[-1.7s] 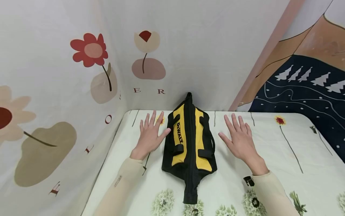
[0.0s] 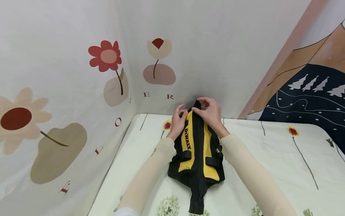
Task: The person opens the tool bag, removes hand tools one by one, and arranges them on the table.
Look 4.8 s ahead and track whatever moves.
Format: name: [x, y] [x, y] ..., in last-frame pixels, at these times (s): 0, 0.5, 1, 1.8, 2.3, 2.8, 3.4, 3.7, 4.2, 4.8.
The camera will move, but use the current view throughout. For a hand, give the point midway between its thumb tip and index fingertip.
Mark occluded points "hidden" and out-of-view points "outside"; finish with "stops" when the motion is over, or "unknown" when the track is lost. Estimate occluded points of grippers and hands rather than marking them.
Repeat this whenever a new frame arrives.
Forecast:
right hand: [191, 104] [189, 104] [190, 104] [190, 101] [192, 101] [193, 102] [193, 110] [193, 116] [194, 125] [195, 141]

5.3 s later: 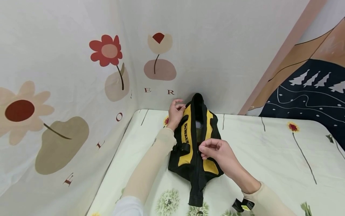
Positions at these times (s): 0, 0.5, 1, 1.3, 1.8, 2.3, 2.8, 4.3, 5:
left hand: [180, 103] [179, 103] [179, 103] [179, 103] [179, 101] [184, 100] [190, 107] [178, 112] [173, 111]
right hand: [195, 150] [194, 165] [194, 178] [194, 185] [198, 170] [202, 140] [200, 142] [215, 146] [221, 145]

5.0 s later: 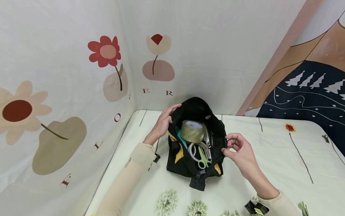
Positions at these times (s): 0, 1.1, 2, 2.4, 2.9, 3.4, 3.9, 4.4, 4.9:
wide roll of clear yellowish packing tape: [193, 131] [193, 131] [193, 131] [193, 131] [193, 131] [193, 131] [187, 128] stops
right hand: [219, 145] [217, 144] [216, 136] [206, 116] [189, 114] [189, 118] [188, 122] [187, 123] [186, 124]

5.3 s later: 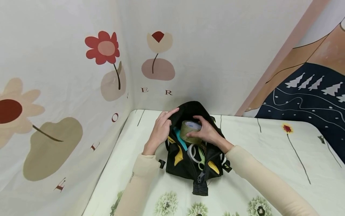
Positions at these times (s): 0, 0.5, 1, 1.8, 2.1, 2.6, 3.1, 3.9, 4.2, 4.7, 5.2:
wide roll of clear yellowish packing tape: [191, 131] [190, 131] [192, 132] [201, 122] [212, 118] [232, 115] [246, 118] [242, 128] [239, 132] [234, 134] [234, 135]
right hand: [186, 125] [185, 125] [185, 125] [195, 116] [207, 112] [229, 110] [242, 114] [238, 124] [233, 129] [228, 132] [227, 133]

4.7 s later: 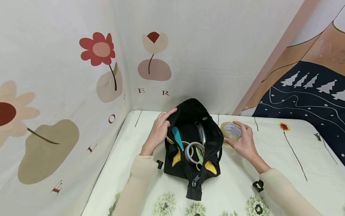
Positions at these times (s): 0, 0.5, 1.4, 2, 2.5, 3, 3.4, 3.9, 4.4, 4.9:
right hand: [225, 131] [224, 133] [225, 135] [230, 121] [217, 115] [199, 116] [193, 119] [185, 130] [183, 141] [183, 145]

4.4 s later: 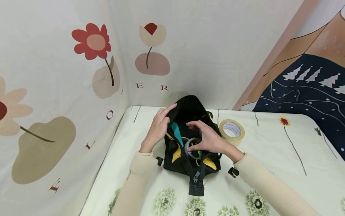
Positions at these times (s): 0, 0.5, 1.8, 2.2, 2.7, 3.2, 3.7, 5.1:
thin white tape roll: [193, 148] [193, 148] [193, 149] [193, 149] [193, 151] [194, 152] [192, 148] [198, 137]
right hand: [182, 137] [183, 141] [183, 145] [183, 143] [186, 139] [186, 140] [187, 139] [196, 122]

